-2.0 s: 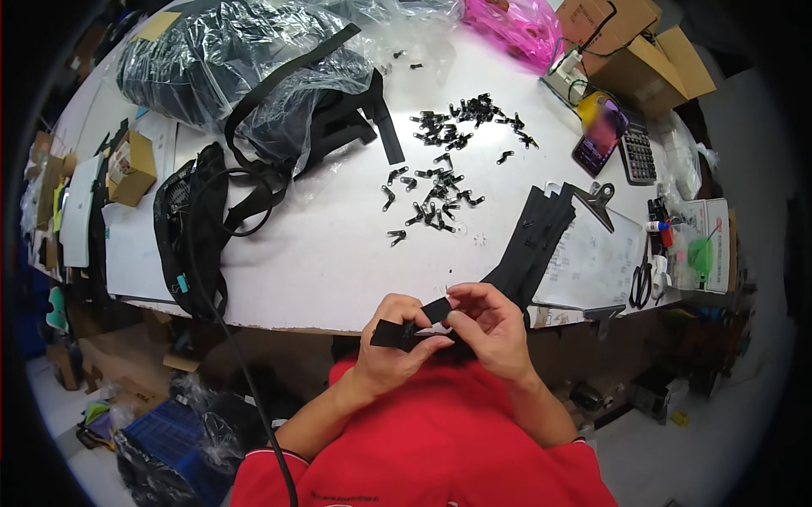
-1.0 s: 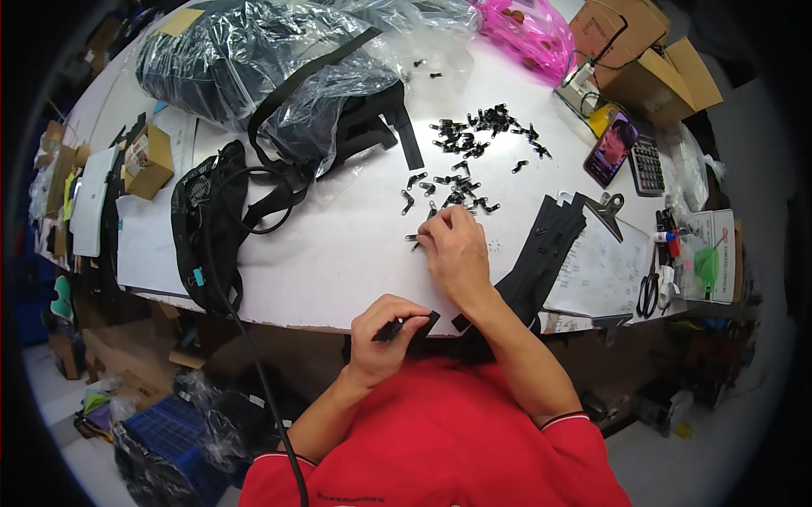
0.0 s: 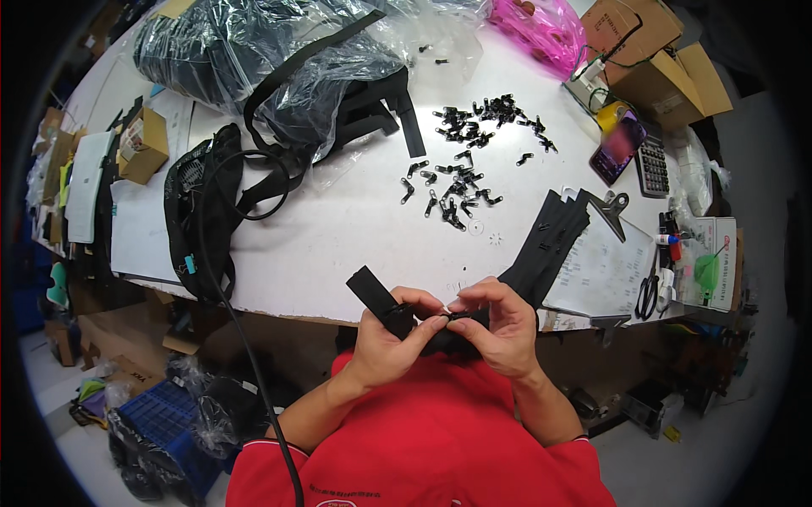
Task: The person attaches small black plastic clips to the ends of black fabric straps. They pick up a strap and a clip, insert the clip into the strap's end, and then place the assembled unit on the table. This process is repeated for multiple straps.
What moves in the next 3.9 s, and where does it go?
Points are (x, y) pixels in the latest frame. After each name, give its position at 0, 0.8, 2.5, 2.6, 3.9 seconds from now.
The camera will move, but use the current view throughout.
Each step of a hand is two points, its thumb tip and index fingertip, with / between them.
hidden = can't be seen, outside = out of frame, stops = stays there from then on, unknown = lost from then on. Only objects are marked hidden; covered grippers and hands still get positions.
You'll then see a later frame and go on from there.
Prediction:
black fabric zipper strap: (438, 330) (436, 329) (439, 318) (439, 317) (448, 310)
black fabric zipper strap: (379, 300) (384, 310) (391, 326) (387, 319) (377, 282)
left hand: (438, 322)/(433, 305) (431, 311)/(439, 300) (426, 309)/(432, 302) (427, 310)/(431, 303) (431, 303)/(437, 289)
right hand: (455, 324)/(462, 293) (459, 321)/(468, 315) (440, 313)/(447, 309) (441, 312)/(448, 308) (466, 305)/(462, 287)

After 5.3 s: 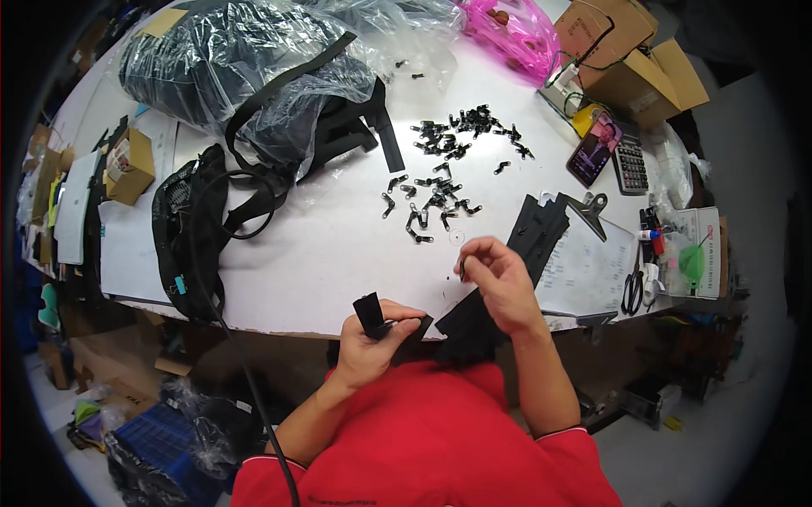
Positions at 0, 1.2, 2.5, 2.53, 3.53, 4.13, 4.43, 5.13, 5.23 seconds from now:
black fabric zipper strap: (416, 335) (432, 350) (441, 336) (440, 335) (508, 290) (511, 270) stops
black fabric zipper strap: (379, 330) hidden hidden hidden (415, 319) (417, 331) (369, 314) (423, 342) (418, 342)
black fabric zipper strap: (370, 314) (391, 336) (376, 324) (377, 325) (398, 293) (371, 331) (300, 293) (390, 333) (396, 339)
small black slider clip: (462, 267) (445, 332) (440, 322) (440, 322) hidden hidden hidden hidden hidden
left hand: (414, 323)/(420, 317) (439, 338)/(440, 324) (426, 328)/(433, 315) (427, 329)/(433, 315) (421, 312)/(441, 301) (397, 344)/(405, 339) (350, 308)/(343, 305) (427, 333)/(423, 327) (421, 323)/(417, 319)
right hand: (465, 261)/(460, 255) (450, 339)/(458, 327) (437, 332)/(440, 329) (437, 332)/(441, 329) (532, 269)/(545, 256) (550, 267)/(554, 254) (481, 333)/(480, 313) (438, 333)/(435, 314) (431, 326)/(426, 305)

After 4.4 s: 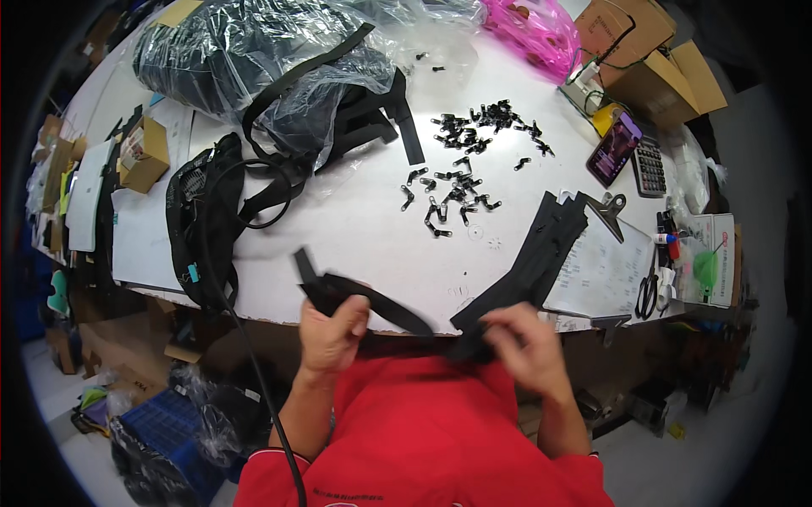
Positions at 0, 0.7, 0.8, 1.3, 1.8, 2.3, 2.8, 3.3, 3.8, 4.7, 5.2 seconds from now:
black fabric zipper strap: (384, 307) (438, 337) (432, 337) (421, 330) (446, 329) (450, 330) (451, 336) (454, 338) (447, 337) (443, 330) (442, 330)
black fabric zipper strap: (315, 284) (405, 326) (411, 333) (376, 299) (395, 294) (403, 297) (401, 305) (414, 314) (404, 313) (393, 286) (394, 288)
small black slider clip: (440, 232) (440, 232) (440, 232) (455, 251) (472, 297) (466, 303) (458, 317) (462, 323) (460, 332) (453, 316) (449, 317)
left hand: (366, 301)/(358, 297) (442, 328)/(438, 321) (436, 318)/(433, 314) (420, 319)/(424, 313) (440, 327)/(442, 313) (446, 329)/(447, 316) (447, 330)/(446, 318) (452, 333)/(451, 319) (441, 322)/(451, 311) stops
right hand: (496, 330)/(496, 309) (453, 329)/(450, 309) (446, 321)/(442, 300) (459, 262)/(460, 248) (482, 304)/(471, 288) (475, 306)/(474, 298) (470, 329)/(469, 308) (471, 329)/(473, 310) (463, 333)/(472, 315) (461, 321)/(454, 318) (455, 324)/(451, 323)

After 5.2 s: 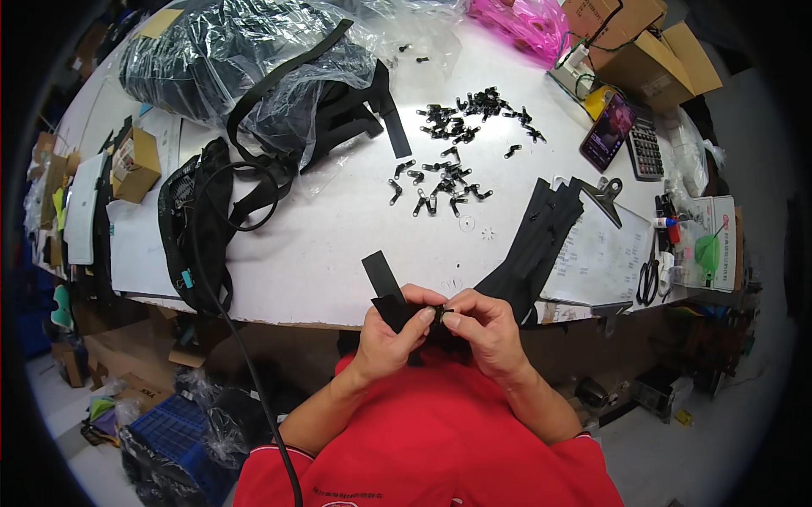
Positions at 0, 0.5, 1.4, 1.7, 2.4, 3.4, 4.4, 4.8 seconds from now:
black fabric zipper strap: (384, 284) (383, 284) (402, 324) (394, 282) (395, 288) (376, 299) (386, 300) (388, 306)
small black slider clip: (483, 194) (483, 194) (483, 194) (483, 194) (483, 194) (460, 201) (457, 304) (451, 311)
left hand: (428, 313)/(439, 304) (427, 309)/(437, 299) (433, 312)/(433, 308) (429, 307)/(433, 304) (431, 307)/(439, 305) (422, 306)/(423, 309) (436, 323)/(436, 308) (442, 324)/(439, 307)
right hand: (449, 319)/(445, 317) (446, 315)/(443, 313) (445, 313)/(452, 306) (434, 339)/(443, 332) (462, 311)/(458, 296) (462, 209)/(472, 205) (466, 308)/(464, 290) (457, 326)/(463, 312)

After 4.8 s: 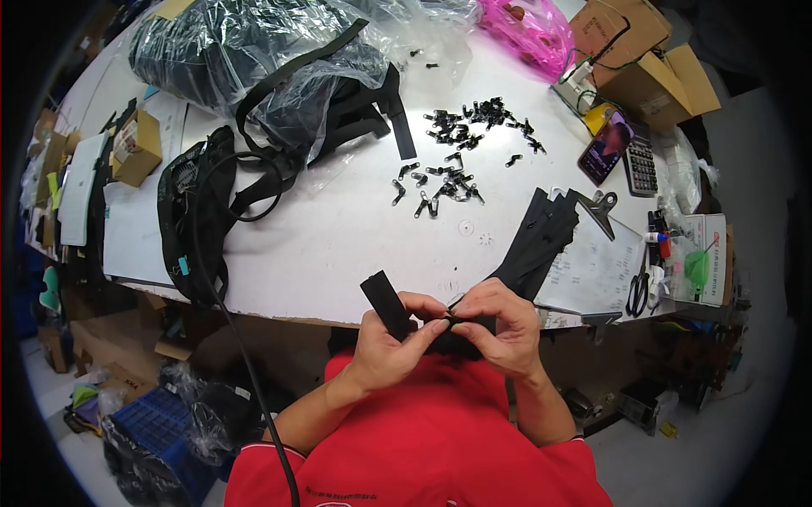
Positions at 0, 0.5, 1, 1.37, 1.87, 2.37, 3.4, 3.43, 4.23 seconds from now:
black fabric zipper strap: (441, 331) (445, 332) (439, 328) (438, 329) (436, 324) (437, 325) (508, 279) (508, 278) (501, 249)
black fabric zipper strap: (387, 304) (388, 308) (384, 312) (386, 305) (382, 309) (386, 324) (407, 297) (407, 296) (422, 321)
left hand: (439, 324)/(437, 308) (441, 323)/(439, 307) (431, 316)/(440, 307) (427, 319)/(441, 308) (426, 317)/(434, 306) (424, 318)/(431, 311) (399, 276)/(422, 318) (403, 281)/(424, 317) (429, 309)/(430, 302)
right hand: (455, 327)/(461, 313) (450, 331)/(461, 319) (444, 324)/(445, 320) (446, 326)/(446, 324) (437, 323)/(441, 319) (438, 320)/(443, 315) (527, 259)/(539, 246) (527, 258)/(541, 240) (445, 299)/(445, 287)

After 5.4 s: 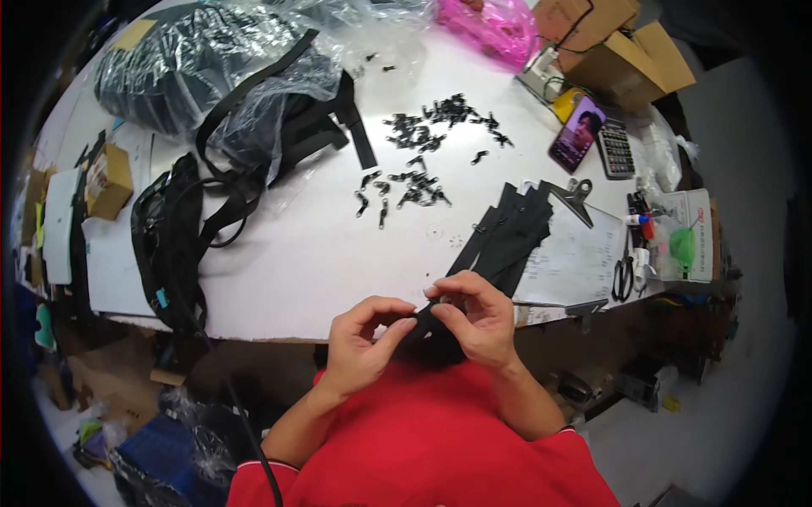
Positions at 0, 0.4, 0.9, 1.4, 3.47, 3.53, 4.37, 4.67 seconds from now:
small black slider clip: (434, 299) (425, 315) (428, 317) (426, 318) (415, 324) stops
right hand: (435, 309)/(437, 283) (433, 324)/(437, 304) (436, 323)/(439, 302) (436, 327)/(441, 311) (424, 326)/(426, 318) (421, 329)/(422, 321) stops

